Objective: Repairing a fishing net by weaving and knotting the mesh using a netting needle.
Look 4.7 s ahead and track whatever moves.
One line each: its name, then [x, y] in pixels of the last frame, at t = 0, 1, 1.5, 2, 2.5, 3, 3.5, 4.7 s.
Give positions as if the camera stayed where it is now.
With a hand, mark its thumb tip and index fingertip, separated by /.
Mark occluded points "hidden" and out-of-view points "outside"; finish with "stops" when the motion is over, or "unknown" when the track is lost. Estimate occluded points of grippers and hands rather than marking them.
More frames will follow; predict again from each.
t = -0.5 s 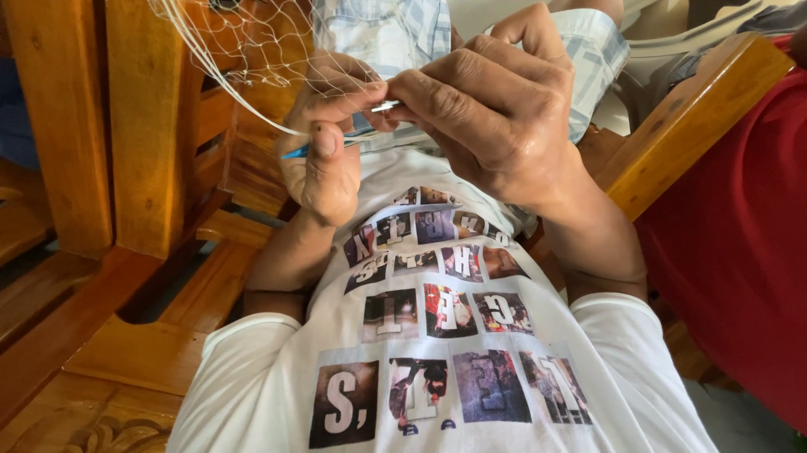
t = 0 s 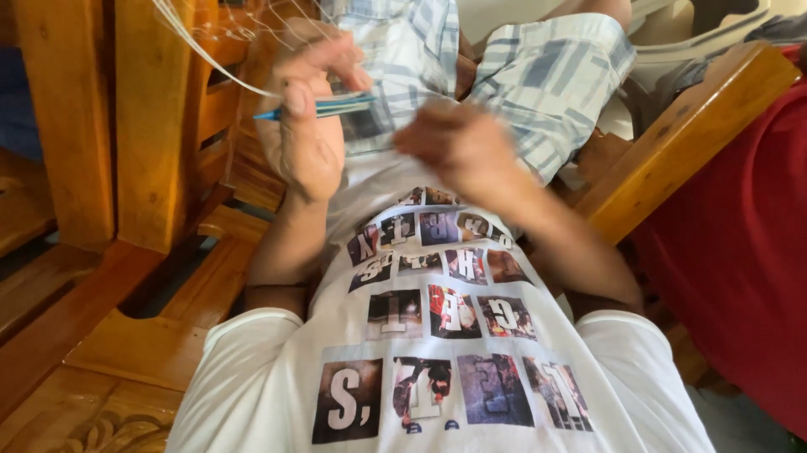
blue-handled scissors: [407, 134] [414, 166] [414, 166] [414, 166] [414, 166] [414, 166] [414, 166] hidden
blue netting needle: [322, 108] [444, 118] [411, 57] [328, 214] [315, 347] [478, 78] hidden hidden
white mesh fishing net: [250, 35] [273, 35] [285, 39] [265, 28] outside [253, 1] [270, 23] [270, 19]
left hand: [303, 97]/[347, 55] [362, 104]/[369, 46] [401, 96]/[389, 61] [382, 96]/[367, 88] [349, 131]/[337, 105] [366, 115]/[346, 99] [373, 114]/[351, 94] [366, 112]/[335, 96]
right hand: [395, 146]/[403, 157] [459, 135]/[441, 95] [441, 45]/[435, 37] [317, 240]/[291, 272] [340, 318]/[303, 329] [455, 62]/[444, 61] [446, 63]/[455, 82] [409, 154]/[408, 174]

